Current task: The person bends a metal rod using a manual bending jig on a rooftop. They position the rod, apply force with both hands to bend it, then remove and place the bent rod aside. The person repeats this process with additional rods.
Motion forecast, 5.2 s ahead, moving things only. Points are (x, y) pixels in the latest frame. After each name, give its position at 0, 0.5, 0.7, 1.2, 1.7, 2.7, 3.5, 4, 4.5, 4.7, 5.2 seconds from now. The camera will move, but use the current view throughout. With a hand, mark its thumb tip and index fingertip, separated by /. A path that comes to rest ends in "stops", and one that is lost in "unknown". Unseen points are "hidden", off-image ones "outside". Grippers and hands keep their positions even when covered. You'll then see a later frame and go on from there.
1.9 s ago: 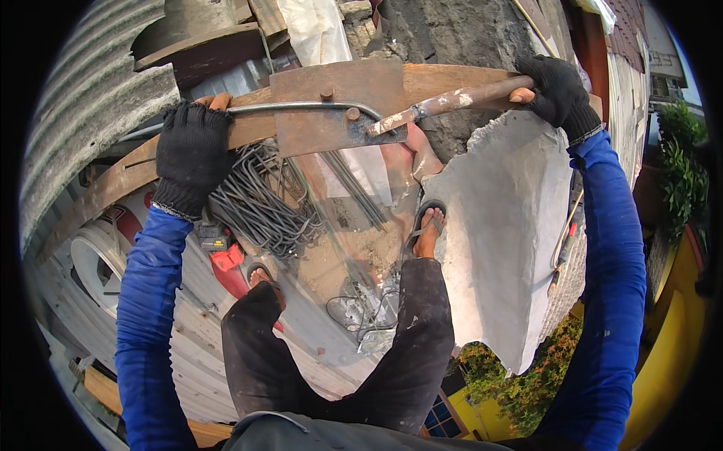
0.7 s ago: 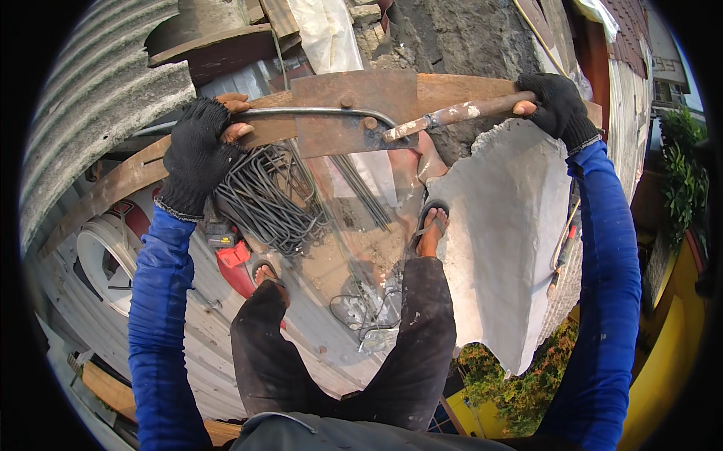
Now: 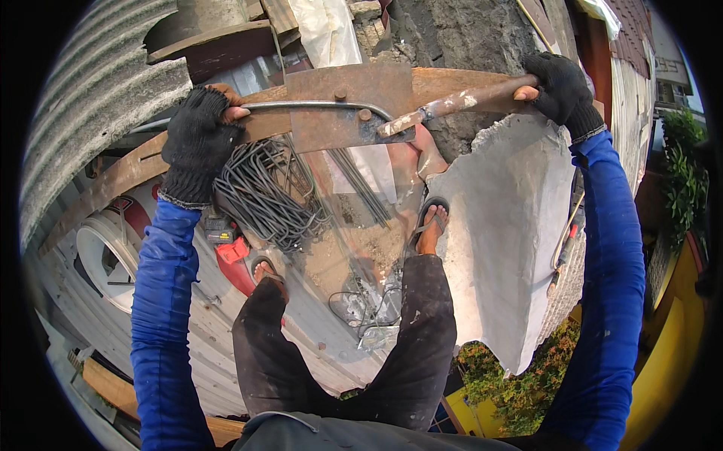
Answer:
steel rod with hooked end: (267, 105) (267, 105) (267, 106) (264, 106) (259, 105) (261, 104) (259, 100) (258, 95) stops
rusty pipe bending lever: (461, 100) (462, 104) (464, 106) (465, 107) (466, 109) (464, 110) (462, 113) (461, 120) (467, 134) (466, 132) (470, 120)
left hand: (234, 122)/(230, 104) (238, 120)/(235, 104) (241, 117)/(237, 103) (253, 141)/(243, 86) (237, 140)/(237, 95) (231, 138)/(234, 95) (230, 134)/(232, 93) (232, 132)/(230, 91) (234, 129)/(235, 87) stops
right hand: (512, 97)/(527, 67) (513, 101)/(527, 72) (511, 106)/(528, 80) (510, 108)/(525, 83) (509, 109)/(527, 92) (504, 116)/(521, 92) (507, 121)/(524, 95) (506, 136)/(526, 117) (502, 155)/(526, 142) (504, 155)/(530, 138) (517, 144)/(539, 118)

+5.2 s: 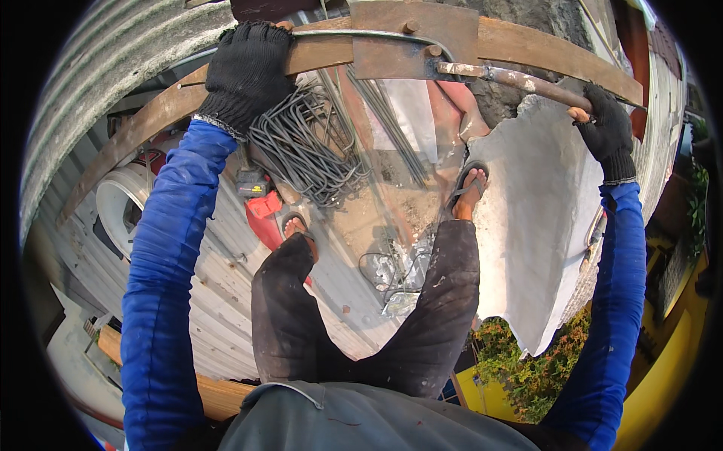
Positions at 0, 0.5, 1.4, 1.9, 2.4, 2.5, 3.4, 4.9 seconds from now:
steel rod with hooked end: (307, 33) (308, 41) (309, 46) (300, 58) (296, 67) (296, 68) (305, 70) (304, 63)
rusty pipe bending lever: (522, 81) (516, 89) (515, 95) (526, 92) (525, 91) (521, 93) (517, 85) (516, 90)
left hand: (284, 72)/(286, 24) (281, 79)/(283, 22) (275, 55)/(266, 45) (285, 72)/(273, 62) (311, 91)/(279, 67) (318, 107)/(281, 66) (306, 91)/(298, 44) (304, 87)/(295, 47)
right hand: (567, 109)/(586, 88) (567, 115)/(582, 96) (564, 120)/(578, 101) (575, 113)/(594, 99) (570, 109)/(590, 97) (566, 111)/(586, 99) (565, 101)/(579, 90) (563, 104)/(574, 88)

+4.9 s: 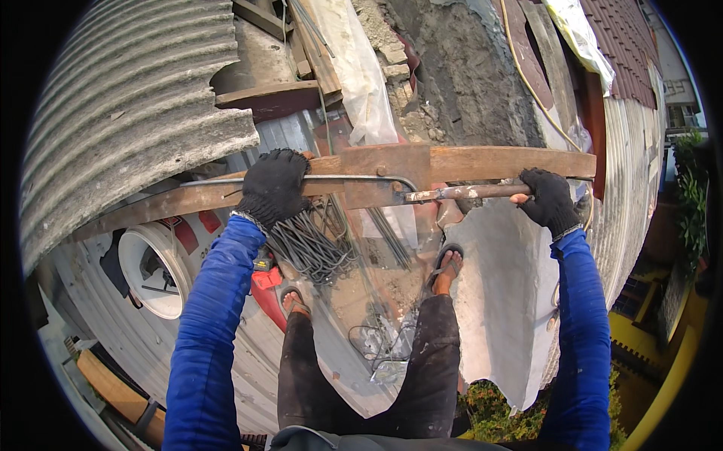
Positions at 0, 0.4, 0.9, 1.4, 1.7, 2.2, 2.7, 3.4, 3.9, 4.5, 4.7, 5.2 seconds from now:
rusty pipe bending lever: (472, 192) (470, 198) (476, 199) (473, 199) (471, 198) (477, 201) (484, 200) (479, 205) (472, 205) (471, 205) (470, 203) (466, 195)
right hand: (510, 198)/(523, 180) (506, 207)/(523, 191) (509, 209)/(527, 194) (518, 206)/(524, 197) (517, 204)/(523, 196) (516, 204)/(521, 198) (519, 204)/(525, 199) (514, 204)/(521, 202) (510, 207)/(514, 202) (509, 211)/(512, 203) (510, 208)/(513, 201) (507, 200)/(511, 195)

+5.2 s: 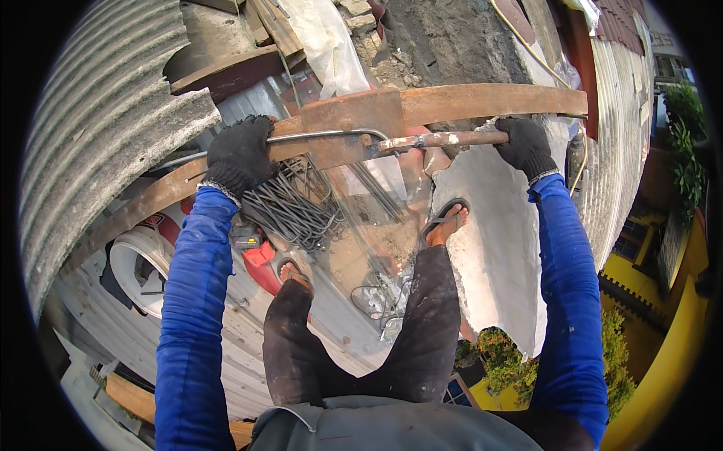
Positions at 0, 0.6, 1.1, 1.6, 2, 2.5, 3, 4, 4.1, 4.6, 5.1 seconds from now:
steel rod with hooked end: (275, 140) (275, 138) (276, 137) (278, 136) (279, 134) (279, 133) (280, 131) stops
rusty pipe bending lever: (450, 139) (451, 138) (453, 139) (457, 141) (456, 142) (457, 144) (459, 145) (464, 151) (466, 153) (466, 160) (463, 167)
left hand: (274, 165)/(270, 126) (273, 161)/(268, 130) (274, 162)/(268, 130) (275, 162)/(268, 130) (274, 162)/(269, 129) (273, 160)/(272, 124) (274, 159)/(273, 123) (276, 156)/(271, 127) (278, 155)/(272, 125) stops
right hand: (495, 141)/(498, 135) (498, 134)/(501, 129) (498, 140)/(500, 135) (501, 143)/(504, 138) (503, 145)/(507, 142) (503, 147)/(505, 142) (505, 152)/(508, 146) (508, 167)/(513, 156) (509, 170)/(514, 160) (504, 186)/(512, 178) (495, 201)/(506, 195)

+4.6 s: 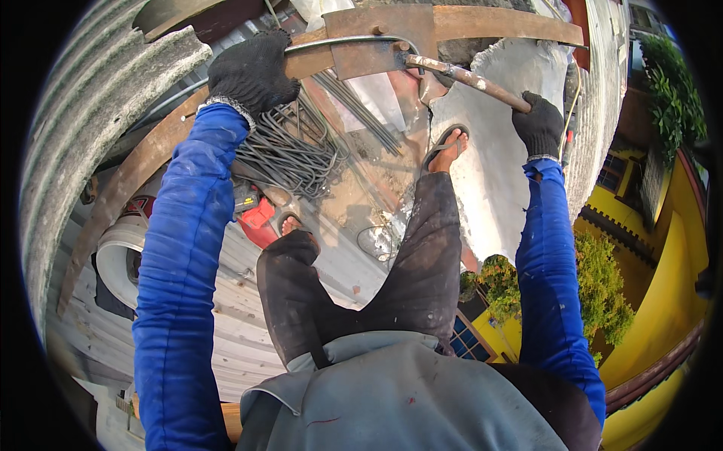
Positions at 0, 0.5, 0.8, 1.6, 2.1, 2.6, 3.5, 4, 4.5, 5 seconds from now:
steel rod with hooked end: (289, 48) (289, 49) (290, 49) (282, 64) (273, 73) (274, 70) (282, 55) hidden (130, 290) (208, 262)
rusty pipe bending lever: (476, 81) (474, 88) (471, 93) (443, 101) (461, 94) (515, 160) (532, 197) (544, 184) (547, 167) (550, 150)
left hand: (286, 78)/(278, 50) (290, 78)/(277, 42) (286, 76)/(277, 45) (277, 94)/(266, 61) (279, 104)/(264, 66) (282, 104)/(264, 62) (267, 72)/(260, 62) unknown
right hand: (517, 105)/(522, 98) (511, 119)/(519, 114) (505, 123)/(514, 119) (487, 122)/(496, 119) (499, 112)/(504, 110) (533, 187)/(542, 187) (544, 228)/(551, 228) (549, 230)/(554, 231) (549, 220)/(551, 223) (546, 207)/(547, 207)

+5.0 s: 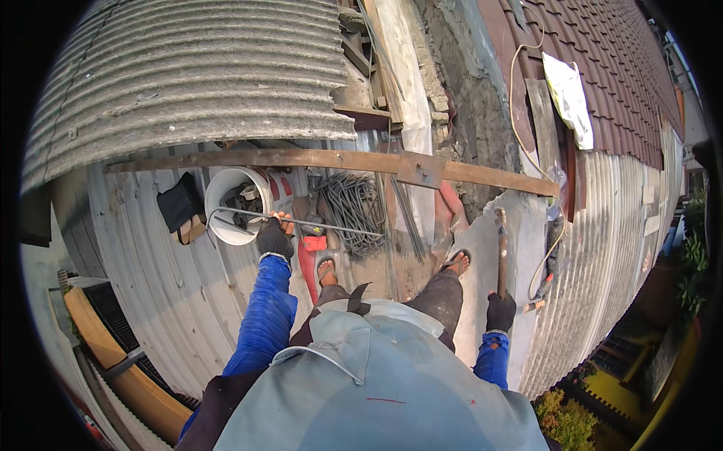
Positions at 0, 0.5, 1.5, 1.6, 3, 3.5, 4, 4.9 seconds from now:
steel rod with hooked end: (294, 221) (309, 219) (318, 207) (318, 208) (399, 171) (401, 172) (402, 172) (396, 169)
rusty pipe bending lever: (503, 256) (500, 265) (509, 272) (508, 265) (512, 325) (510, 323) (509, 321) (512, 315)
left hand: (270, 215)/(272, 212) (280, 212)/(281, 209) (302, 202)/(303, 202) (301, 203)/(302, 203) (395, 175)/(387, 172) (388, 162)/(393, 170) (391, 163)/(393, 172) (331, 161)/(332, 170)
right hand: (493, 293)/(495, 297) (484, 300)/(485, 307) (489, 297)/(486, 307) (489, 294)/(487, 303) (492, 357)/(491, 365) (490, 353)/(488, 363) (489, 350)/(488, 362) (495, 348)/(494, 356)

